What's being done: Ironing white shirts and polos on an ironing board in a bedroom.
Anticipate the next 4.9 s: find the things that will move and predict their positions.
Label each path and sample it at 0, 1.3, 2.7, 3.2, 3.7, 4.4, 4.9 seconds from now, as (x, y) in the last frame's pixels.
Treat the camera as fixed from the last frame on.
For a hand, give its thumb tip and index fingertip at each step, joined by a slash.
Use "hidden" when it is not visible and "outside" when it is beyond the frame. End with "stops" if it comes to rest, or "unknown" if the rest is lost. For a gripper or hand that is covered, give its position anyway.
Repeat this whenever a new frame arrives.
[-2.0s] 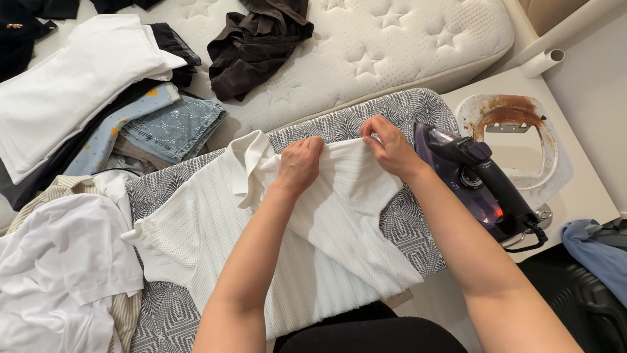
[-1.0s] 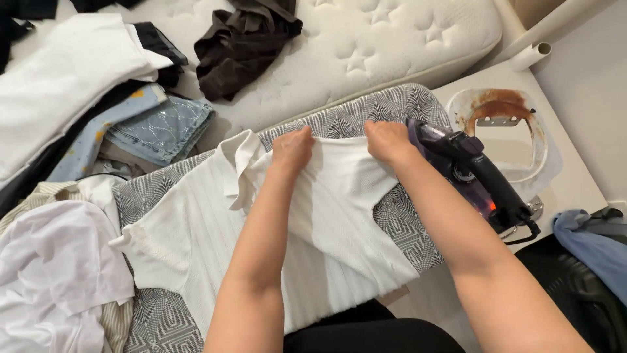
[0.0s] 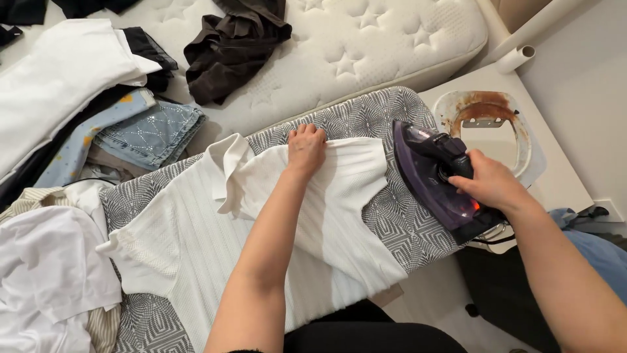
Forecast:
white ribbed polo shirt: (290, 245) (277, 245) (269, 249) (282, 225) (323, 233) (313, 232) (326, 227)
purple and black steam iron: (443, 181) (370, 146) hidden hidden (444, 257) (243, 306) (253, 304)
left hand: (323, 143)/(322, 141) (289, 145)/(285, 144) (330, 215)/(297, 186) (399, 262)/(395, 249) (233, 239)/(211, 232) (193, 260)/(186, 258) (219, 230)/(214, 227)
right hand: (450, 181)/(467, 162) (368, 127)/(379, 131) unknown

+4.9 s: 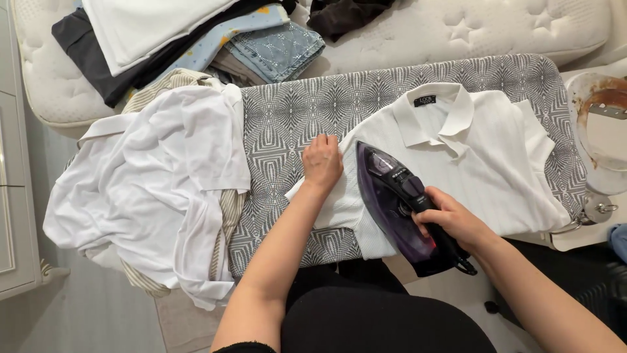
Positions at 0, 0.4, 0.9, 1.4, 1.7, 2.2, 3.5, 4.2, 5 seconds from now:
white ribbed polo shirt: (446, 172) (444, 170) (447, 166) (444, 159) (436, 152) (442, 166) (431, 162) (440, 170) (377, 184)
purple and black steam iron: (407, 209) (405, 206) (393, 188) (382, 185) (354, 194) (348, 201) (399, 192) (435, 225) (500, 239)
left hand: (337, 152)/(333, 148) (328, 141)/(326, 142) (328, 148)/(324, 148) (301, 179)/(300, 176) (285, 189)/(283, 187) (316, 225)/(304, 218) (311, 214)/(300, 202) (328, 189)/(303, 167) (314, 181)/(309, 176)
right hand: (418, 217)/(415, 206) (415, 209)/(410, 200) (404, 160)/(401, 185) (381, 153)/(391, 185) (343, 171)/(355, 192) (335, 177)/(349, 198) (409, 165)/(406, 188) (441, 213)/(439, 222) (520, 253)/(513, 253)

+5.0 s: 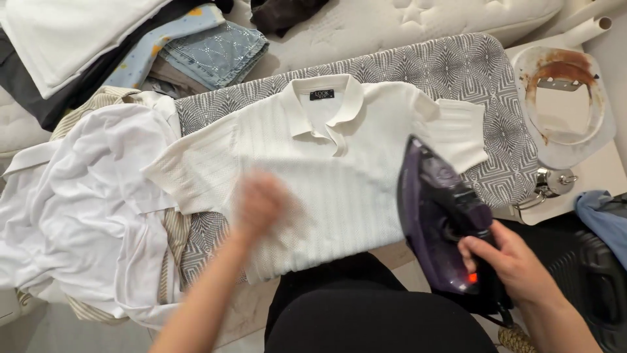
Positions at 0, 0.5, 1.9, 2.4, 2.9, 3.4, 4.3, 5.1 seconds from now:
purple and black steam iron: (451, 226) (427, 219) (388, 220) (362, 194) (368, 207) (369, 209) (375, 209) (398, 167)
left hand: (263, 185)/(255, 181) (332, 268)/(340, 259) (329, 125)/(332, 122) (311, 107)/(316, 107) (309, 113)/(315, 105) (341, 117)/(341, 111) (334, 107)/(345, 88) (346, 86)/(346, 85)
right hand: (469, 239)/(463, 239) (442, 232)/(432, 223) (398, 238)/(397, 236) (366, 192)/(366, 194) (371, 203)/(370, 205) (375, 211)/(375, 213) (380, 214)/(379, 215) (396, 155)/(400, 164)

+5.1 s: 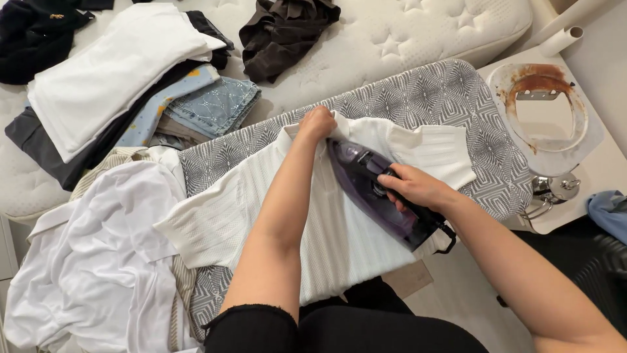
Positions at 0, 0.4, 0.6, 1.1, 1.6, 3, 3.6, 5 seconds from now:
white ribbed polo shirt: (325, 206) (329, 212) (329, 213) (330, 214) (331, 216) (311, 215) (304, 213) (339, 210)
purple and black steam iron: (384, 193) (402, 210) (386, 183) (374, 177) (376, 187) (345, 246) (319, 218) (501, 86)
left hand: (330, 122)/(331, 121) (330, 150)/(321, 149) (324, 158)/(321, 156) (316, 161)/(314, 160) (316, 162)/(313, 162) (278, 135)/(286, 120) (283, 140)/(280, 141) (323, 164)/(318, 165)
right hand: (379, 182)/(386, 190) (407, 197)/(409, 207) (388, 170)/(391, 179) (373, 158)/(381, 169) (374, 165)/(382, 175) (359, 254)/(356, 247) (322, 214)/(326, 215) (492, 113)/(501, 97)

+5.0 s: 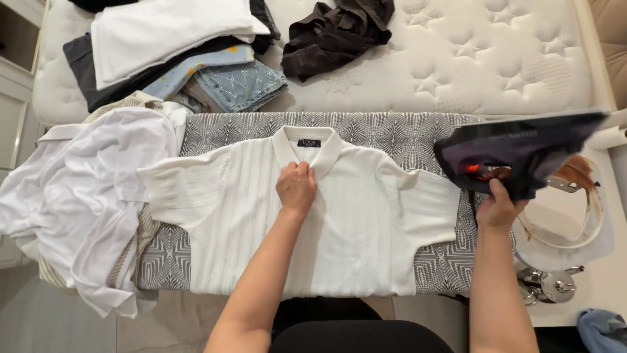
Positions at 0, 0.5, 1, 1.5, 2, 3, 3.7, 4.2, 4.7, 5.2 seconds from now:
white ribbed polo shirt: (312, 218) (305, 217) (298, 240) (227, 341) outside outside outside (287, 246) stops
purple and black steam iron: (509, 155) (505, 156) (505, 156) (505, 156) (505, 156) (505, 156) (505, 156) (505, 156) (505, 156) (492, 160)
left hand: (313, 169)/(309, 168) (302, 173)/(301, 173) (283, 223)/(279, 225) (214, 336)/(210, 339) outside outside outside/(175, 341) (309, 185)/(312, 180) (308, 183)/(303, 172) (309, 187)/(298, 177)
right hand: (495, 179)/(509, 167) (426, 206)/(430, 203) (310, 166)/(303, 162) (229, 312)/(223, 301) outside outside outside (357, 235)/(364, 228) (356, 261)/(348, 221) (486, 190)/(512, 168)

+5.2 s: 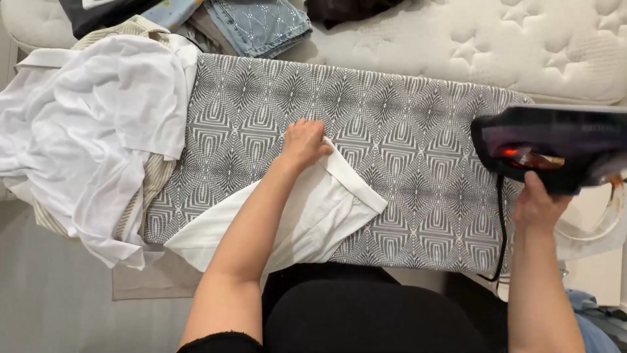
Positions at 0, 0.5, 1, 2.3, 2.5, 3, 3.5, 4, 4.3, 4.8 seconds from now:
white ribbed polo shirt: (304, 216) (298, 220) (292, 217) (292, 221) (295, 220) (297, 220) (303, 220) (293, 228) (260, 273) (198, 345)
purple and black steam iron: (549, 145) (413, 222) (391, 210) (383, 201) (390, 198) (408, 219) (464, 208) (491, 169) (485, 187) (485, 187)
left hand: (330, 152)/(319, 140) (331, 150)/(322, 140) (310, 143)/(309, 141) (300, 148)/(296, 138) (309, 150)/(310, 140) (324, 152)/(330, 140) (330, 172)/(338, 150) (324, 188)/(321, 171) (277, 234)/(259, 218) outside
right hand: (528, 175)/(561, 155) (440, 190)/(429, 219) (393, 174)/(398, 204) (385, 162)/(397, 197) (400, 165)/(404, 197) (419, 193)/(423, 222) (470, 210)/(478, 214) (469, 200)/(492, 180) (455, 245)/(462, 245) (259, 308)/(268, 297)

